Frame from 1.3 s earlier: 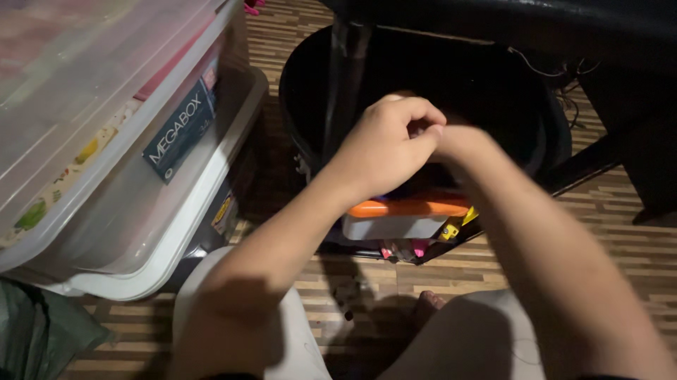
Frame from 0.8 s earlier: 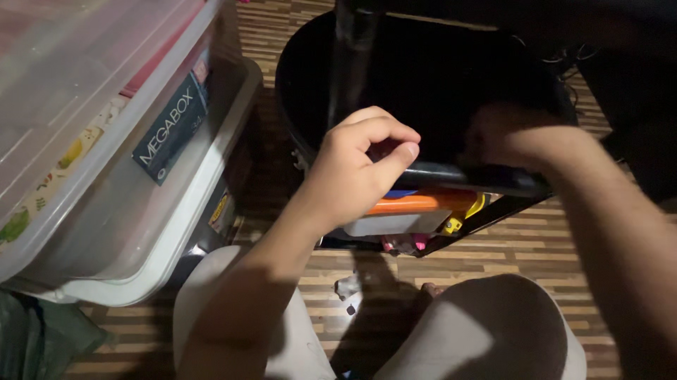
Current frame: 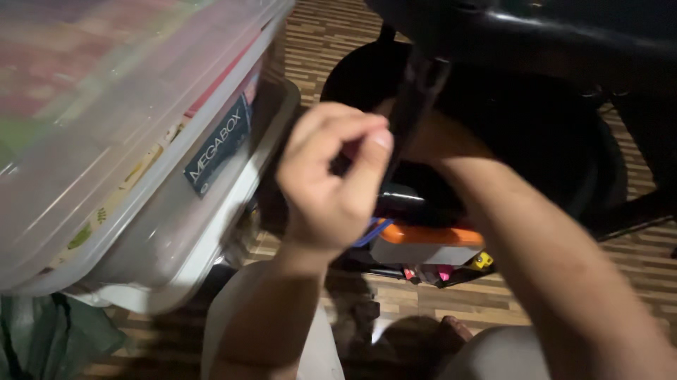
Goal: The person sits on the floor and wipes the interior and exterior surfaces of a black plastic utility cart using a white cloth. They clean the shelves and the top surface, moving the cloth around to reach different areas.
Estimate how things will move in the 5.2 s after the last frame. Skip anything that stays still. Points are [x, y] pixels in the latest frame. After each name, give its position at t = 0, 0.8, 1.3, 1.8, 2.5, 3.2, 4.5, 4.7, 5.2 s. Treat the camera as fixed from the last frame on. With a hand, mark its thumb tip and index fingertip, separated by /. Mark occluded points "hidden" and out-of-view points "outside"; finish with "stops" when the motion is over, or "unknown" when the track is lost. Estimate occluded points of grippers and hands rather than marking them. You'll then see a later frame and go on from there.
small wiping cloth: [385, 110] [383, 110] [494, 127] hidden hidden [349, 114] [409, 75] [400, 77] [375, 79]
left hand: [381, 135]/[379, 131] [294, 98]/[299, 92] [305, 104]/[315, 103] [309, 111]/[320, 100] [303, 110]/[314, 101] [311, 111]/[322, 102] [314, 116]/[324, 108] [313, 118]/[325, 108] [319, 111]/[326, 106]
right hand: [384, 134]/[385, 130] [380, 110]/[380, 110] [478, 117]/[478, 110] [415, 90]/[419, 85] [389, 72]/[396, 69] [358, 121]/[347, 119] [407, 85]/[413, 73] [392, 75]/[398, 69] [372, 84]/[373, 81]

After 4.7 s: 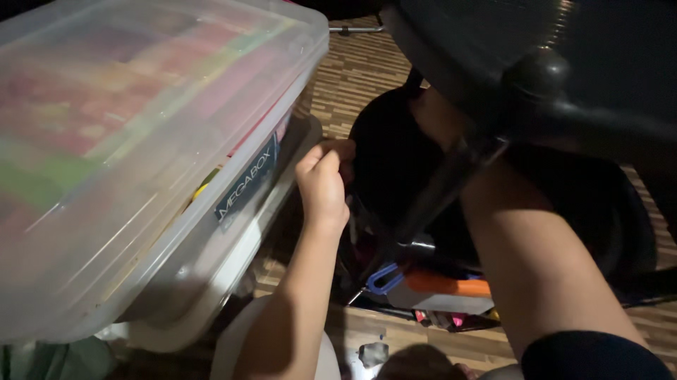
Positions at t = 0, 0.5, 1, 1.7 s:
small wiping cloth: [423, 112] [399, 114] [417, 110] hidden
right hand: [414, 108]/[420, 103] [396, 118]/[397, 115] [416, 110]/[418, 108] [421, 108]/[417, 102]

